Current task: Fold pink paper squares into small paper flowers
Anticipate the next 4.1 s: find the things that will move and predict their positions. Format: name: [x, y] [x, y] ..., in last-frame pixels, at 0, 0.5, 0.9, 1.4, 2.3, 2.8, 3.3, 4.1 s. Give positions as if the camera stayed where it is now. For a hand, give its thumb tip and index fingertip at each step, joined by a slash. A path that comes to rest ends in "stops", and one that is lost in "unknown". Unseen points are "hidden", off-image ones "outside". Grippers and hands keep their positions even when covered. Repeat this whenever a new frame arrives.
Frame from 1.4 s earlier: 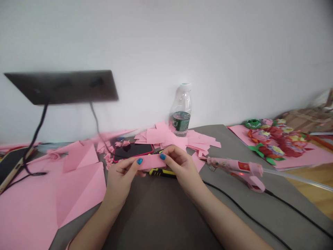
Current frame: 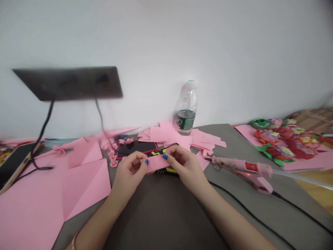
small pink paper square: [157, 162] [155, 167] [155, 172] [152, 174] [152, 172] [154, 170] [155, 169] [160, 172]
left hand: [150, 160]/[149, 163] [151, 162]/[151, 166] [153, 164]/[153, 168] [152, 162]/[151, 168] [150, 160]/[148, 167] [151, 159]/[148, 167] [152, 160]/[149, 170] [154, 163]/[151, 173]
right hand: [163, 154]/[165, 157] [161, 158]/[162, 161] [159, 161]/[160, 164] [154, 164]/[160, 170] [155, 165]/[164, 178] [155, 165]/[161, 181] [152, 170]/[160, 192] [149, 183]/[156, 201]

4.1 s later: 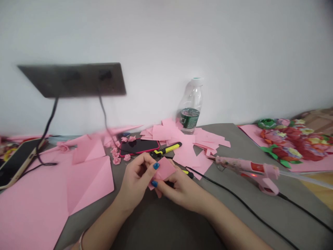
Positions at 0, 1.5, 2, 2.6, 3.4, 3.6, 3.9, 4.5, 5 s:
small pink paper square: [163, 170] [159, 158] [160, 161] [159, 158] [166, 154] [164, 155] [160, 159] [160, 161] [161, 159]
left hand: [158, 161]/[154, 172] [159, 161]/[159, 171] [159, 162]/[160, 179] [158, 162]/[157, 168] [159, 165]/[151, 172] [156, 161]/[145, 170] [149, 151]/[144, 162] [157, 158]/[156, 155] [156, 157]/[156, 158]
right hand: [152, 181]/[159, 199] [161, 158]/[164, 171] [167, 155]/[163, 173] [167, 152]/[165, 159] [164, 155]/[162, 148] [164, 156]/[161, 148] [170, 150]/[167, 153] [168, 151]/[166, 152] [164, 156]/[166, 155]

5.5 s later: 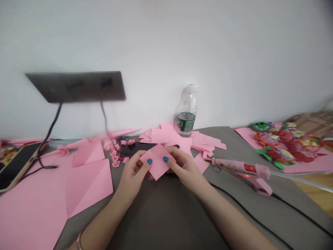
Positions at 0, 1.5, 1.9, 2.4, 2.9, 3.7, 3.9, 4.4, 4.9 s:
left hand: [153, 159]/[153, 157] [157, 162]/[157, 163] [152, 160]/[154, 157] [154, 162]/[154, 160] [154, 162]/[153, 160] [150, 159]/[152, 163] [148, 159]/[151, 162] [144, 158]/[148, 169] [132, 152]/[135, 167]
right hand: [163, 157]/[161, 160] [162, 157]/[164, 160] [161, 159]/[164, 162] [162, 156]/[163, 160] [163, 156]/[164, 158] [165, 155]/[168, 160] [165, 155]/[169, 160] stops

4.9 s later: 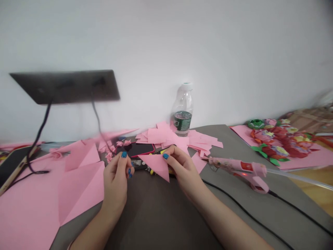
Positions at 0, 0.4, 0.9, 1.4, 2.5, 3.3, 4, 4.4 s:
small pink paper square: [157, 165] [149, 171] [150, 173] [151, 170] [159, 160] [159, 153] [155, 155] [147, 157]
left hand: [127, 154]/[131, 170] [157, 169]/[153, 185] [160, 177]/[161, 177] [161, 177]/[161, 185] [162, 175]/[160, 190] [151, 165]/[147, 179] [151, 164]/[151, 179] [149, 164]/[147, 181]
right hand: [163, 153]/[167, 161] [158, 160]/[162, 167] [157, 160]/[161, 169] [160, 160]/[164, 169] [169, 155]/[171, 166] [168, 153]/[172, 161] [163, 155]/[166, 164] [157, 160]/[158, 167]

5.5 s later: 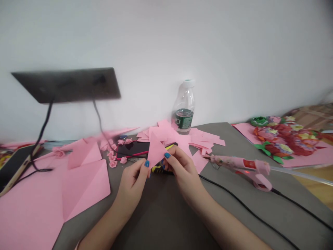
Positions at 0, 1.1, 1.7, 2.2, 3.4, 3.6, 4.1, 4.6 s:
small pink paper square: [156, 151] [157, 149] [165, 159] [162, 155] [172, 163] [169, 166] [172, 167] [171, 171]
left hand: [148, 161]/[145, 179] [148, 162]/[146, 177] [154, 169]/[146, 182] [154, 167]/[148, 181] [160, 173]/[156, 188] [160, 173]/[157, 188] [160, 181]/[151, 191] [163, 175]/[155, 191]
right hand: [164, 152]/[167, 162] [167, 154]/[148, 162] [194, 135]/[179, 132] [167, 152]/[150, 162] [190, 135]/[175, 140] [167, 150]/[167, 156] [173, 144]/[176, 154] [168, 148]/[171, 157]

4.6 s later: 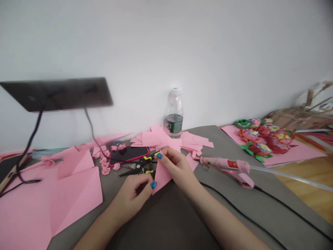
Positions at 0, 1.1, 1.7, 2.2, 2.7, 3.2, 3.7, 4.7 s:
small pink paper square: [162, 176] [152, 165] [153, 166] [153, 167] [151, 163] [157, 170] [155, 170] [146, 157]
left hand: [155, 180]/[148, 196] [145, 171]/[145, 164] [141, 167]/[141, 167] [139, 163]/[136, 157] [141, 162]/[146, 167] [146, 166]/[146, 165] [146, 168]/[146, 165] [140, 165]/[139, 164]
right hand: [158, 153]/[162, 162] [156, 155]/[156, 160] [155, 157]/[157, 163] [154, 157]/[157, 164] [156, 155]/[150, 160] [157, 154]/[153, 155] [154, 159]/[154, 155] [157, 159]/[156, 159]

